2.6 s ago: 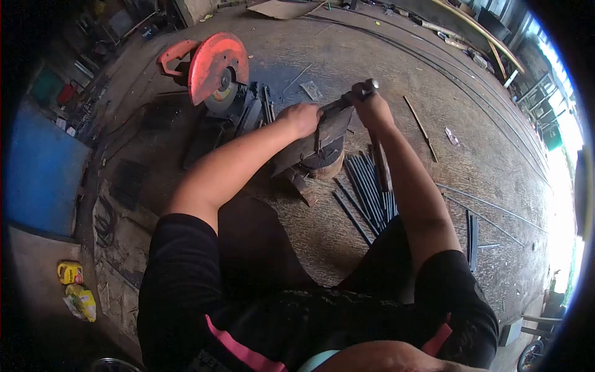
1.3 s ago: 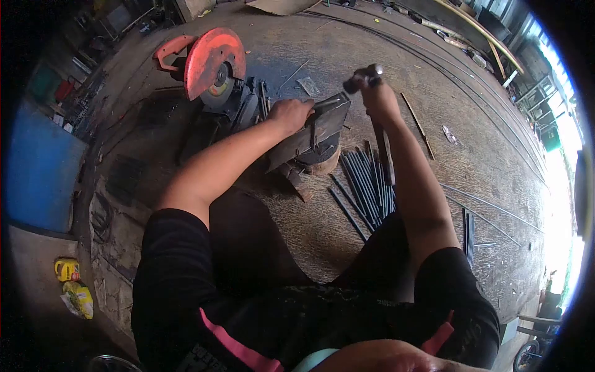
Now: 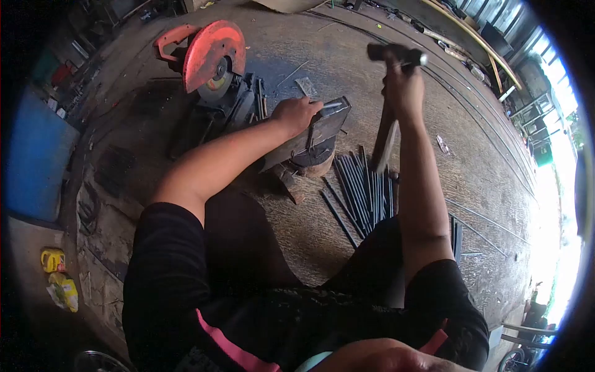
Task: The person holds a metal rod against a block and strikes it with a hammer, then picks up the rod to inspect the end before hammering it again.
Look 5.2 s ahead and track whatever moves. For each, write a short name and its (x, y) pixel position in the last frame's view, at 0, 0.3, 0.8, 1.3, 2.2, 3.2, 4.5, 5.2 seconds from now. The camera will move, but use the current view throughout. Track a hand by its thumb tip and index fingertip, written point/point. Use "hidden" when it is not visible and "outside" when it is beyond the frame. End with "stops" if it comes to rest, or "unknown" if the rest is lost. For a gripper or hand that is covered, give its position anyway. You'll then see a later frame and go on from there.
hammer with wooden handle: (398, 61) (366, 98) (369, 83) (393, 61) hidden (362, 100) (359, 101) (376, 95)
short metal rod: (326, 106) (329, 106) (326, 105) (327, 105) (315, 109) stops
left hand: (310, 111)/(316, 106) (315, 111)/(321, 108) (313, 111)/(314, 108) (314, 111)/(316, 108) (312, 113)/(305, 111) (312, 115)/(309, 111) (304, 123)/(313, 106) (307, 114)/(312, 103)
right hand: (384, 56)/(390, 61) (353, 97)/(364, 95) (356, 85)/(365, 87) (386, 55)/(382, 66) unknown

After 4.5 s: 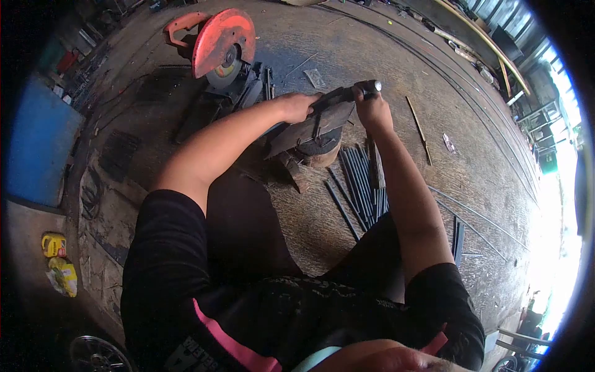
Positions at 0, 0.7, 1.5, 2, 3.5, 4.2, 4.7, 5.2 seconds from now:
hammer with wooden handle: (367, 92) (384, 87) (411, 52) (412, 46) (370, 86) (372, 82) (369, 84) (367, 87)
left hand: (311, 111)/(321, 95) (315, 102)/(320, 92) (320, 104)/(312, 105) (320, 104)/(310, 107) (324, 103)/(315, 102) (316, 102)/(313, 98) (321, 102)/(316, 98) (322, 104)/(318, 99)
right hand: (355, 89)/(369, 94) (379, 78)/(376, 95) (401, 46)/(401, 53) (398, 41)/(400, 47) (361, 82)/(365, 91) (363, 85)/(369, 88) (357, 83)/(366, 84) (357, 87)/(365, 91)

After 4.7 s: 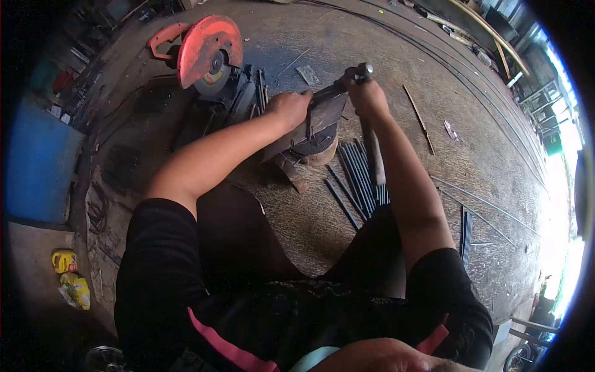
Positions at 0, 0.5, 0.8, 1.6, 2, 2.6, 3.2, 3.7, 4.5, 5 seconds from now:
hammer with wooden handle: (357, 77) (355, 81) (379, 44) (369, 62) (379, 53) (349, 74) (351, 79) (378, 50) (362, 75) (355, 79)
left hand: (309, 101)/(304, 97) (310, 103)/(306, 98) (308, 103)/(302, 100) (309, 102)/(306, 100) (301, 99)/(298, 95) (311, 100)/(298, 110) (316, 100)/(303, 106) (314, 101)/(301, 107) (316, 100)/(306, 105) (314, 93)/(301, 105)
right hand: (344, 77)/(354, 78) (344, 82)/(354, 85) (366, 47)/(377, 48) (357, 61)/(366, 66) (369, 50)/(375, 57) (338, 76)/(352, 74) (340, 83)/(354, 81) (362, 50)/(369, 54) (353, 75)/(364, 81) (342, 82)/(356, 87)

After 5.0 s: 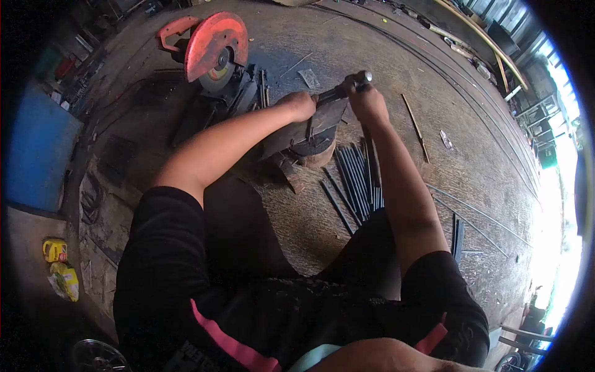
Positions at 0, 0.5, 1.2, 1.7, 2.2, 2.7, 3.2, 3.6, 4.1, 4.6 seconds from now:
hammer with wooden handle: (358, 84) (356, 84) (363, 83) (362, 86) (366, 77) (399, 45) (404, 40) (372, 77) (363, 82) (360, 83)
short metal rod: (321, 98) (320, 97) (312, 103) (285, 115) (322, 97) (324, 98) (323, 96) stops
right hand: (346, 85)/(358, 91) (350, 87)/(359, 85) (355, 83)/(363, 87) (354, 84)/(365, 87) (356, 73)/(364, 83) (389, 37)/(385, 49) (394, 33)/(394, 41) (364, 79)/(374, 81) (352, 85)/(364, 85) (350, 85)/(361, 90)

